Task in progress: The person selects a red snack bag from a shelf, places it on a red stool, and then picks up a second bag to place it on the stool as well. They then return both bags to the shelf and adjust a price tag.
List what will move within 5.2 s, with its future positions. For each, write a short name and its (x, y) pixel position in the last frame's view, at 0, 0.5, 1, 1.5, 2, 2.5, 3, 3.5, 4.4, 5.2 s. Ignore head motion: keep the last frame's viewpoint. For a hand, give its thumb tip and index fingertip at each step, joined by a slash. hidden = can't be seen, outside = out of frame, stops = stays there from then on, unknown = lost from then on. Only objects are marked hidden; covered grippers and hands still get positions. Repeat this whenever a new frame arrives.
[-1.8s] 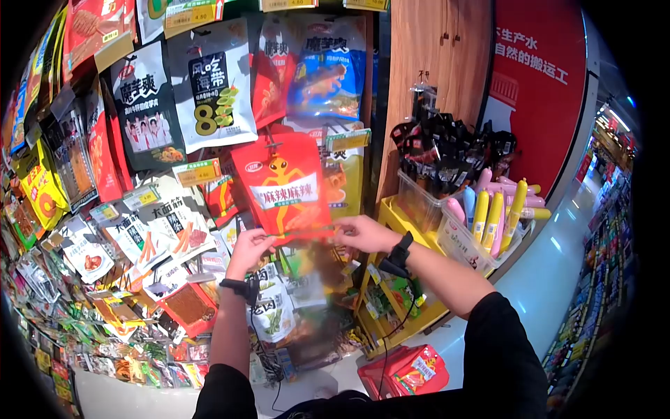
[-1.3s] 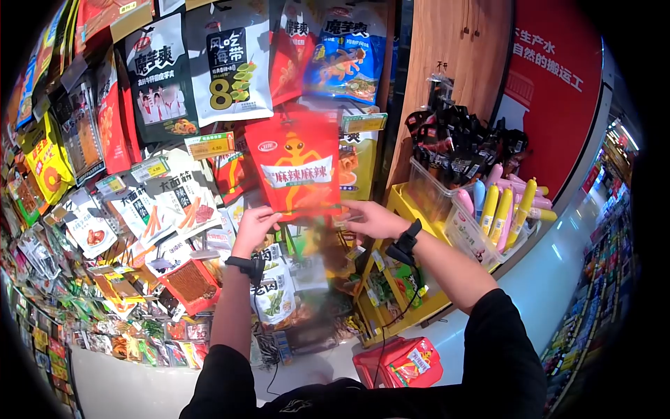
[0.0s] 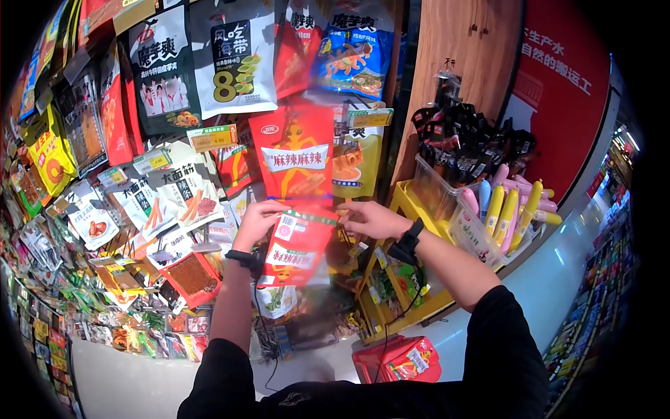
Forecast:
red snack bag with green stripe: (294, 249) (295, 248) (301, 250) (303, 313) (286, 354) (307, 382) (350, 404) (397, 408) outside (413, 390)
left hand: (283, 212)/(287, 206) (281, 211)/(286, 205) (284, 221)/(291, 212) (285, 299)/(295, 293) (269, 342)/(279, 336) (290, 384)/(300, 379) (336, 415)/(350, 411) (366, 418)/(365, 394) (419, 413)/(426, 397) (411, 384)/(413, 377)
right hand: (347, 223)/(336, 207) (347, 233)/(339, 211) (350, 240)/(343, 234) (352, 253)/(345, 251) (345, 257)/(342, 250) (335, 381)/(326, 381) (361, 398)/(352, 403) (408, 407)/(399, 409) outside (416, 399)/(415, 396)

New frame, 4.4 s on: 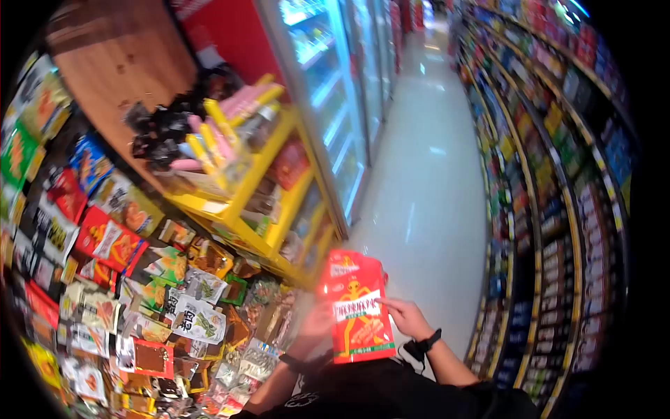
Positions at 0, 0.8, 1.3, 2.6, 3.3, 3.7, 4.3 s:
red snack bag with green stripe: (358, 312) (353, 300) (350, 286) (360, 276) stops
red snack bag with green stripe: (343, 269) (343, 269) (343, 269) (333, 272) (331, 274) (329, 272) (334, 280)
left hand: (335, 316)/(330, 299) (342, 294)/(340, 287) (340, 282)/(338, 272) (336, 300)/(335, 287) (328, 304)/(328, 290) (321, 306)/(323, 292) (291, 339)/(290, 331)
right hand: (388, 305)/(379, 297) (362, 299)/(364, 297) (355, 288)/(362, 283) (352, 293)/(358, 280) (355, 304)/(357, 282) (349, 300)/(357, 280) (356, 297)/(363, 281)

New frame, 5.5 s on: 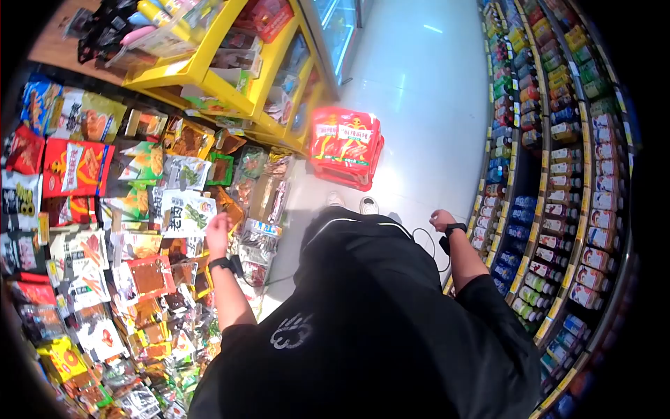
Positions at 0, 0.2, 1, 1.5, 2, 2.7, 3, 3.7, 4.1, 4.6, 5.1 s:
left hand: (223, 214)/(226, 211) (199, 205)/(203, 202) (190, 231)/(194, 227) (143, 230)/(145, 224) (88, 206)/(84, 203) (102, 181)/(110, 187) (102, 180)/(112, 192) (92, 189)/(101, 194) (92, 189)/(102, 194) stops
right hand: (429, 217)/(431, 214) (430, 218)/(429, 217) (336, 156)/(332, 154) (180, 137)/(175, 135) (102, 134)/(101, 133) (115, 143)/(104, 139) (113, 146)/(100, 144) (116, 148)/(105, 147) (121, 148)/(107, 148) (123, 142)/(117, 140) (128, 126)/(123, 125)

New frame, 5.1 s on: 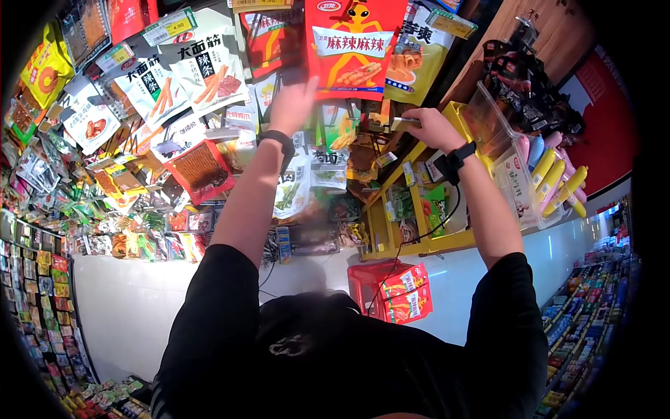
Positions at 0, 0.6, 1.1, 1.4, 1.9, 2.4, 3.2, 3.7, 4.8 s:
left hand: (316, 77)/(310, 96) (322, 80)/(311, 98) (342, 112)/(314, 114) (344, 118)/(314, 116) (344, 119)/(315, 117) (344, 127)/(312, 126) (315, 133)/(300, 129) (328, 114)/(305, 119) (328, 119)/(304, 120)
right hand: (410, 126)/(406, 113) (407, 127)/(405, 116) (390, 131)/(379, 109) (383, 149)/(365, 125) (379, 154)/(368, 140) (380, 155)/(374, 150) (382, 155)/(369, 136) (378, 155)/(369, 136) (375, 156)/(362, 134)

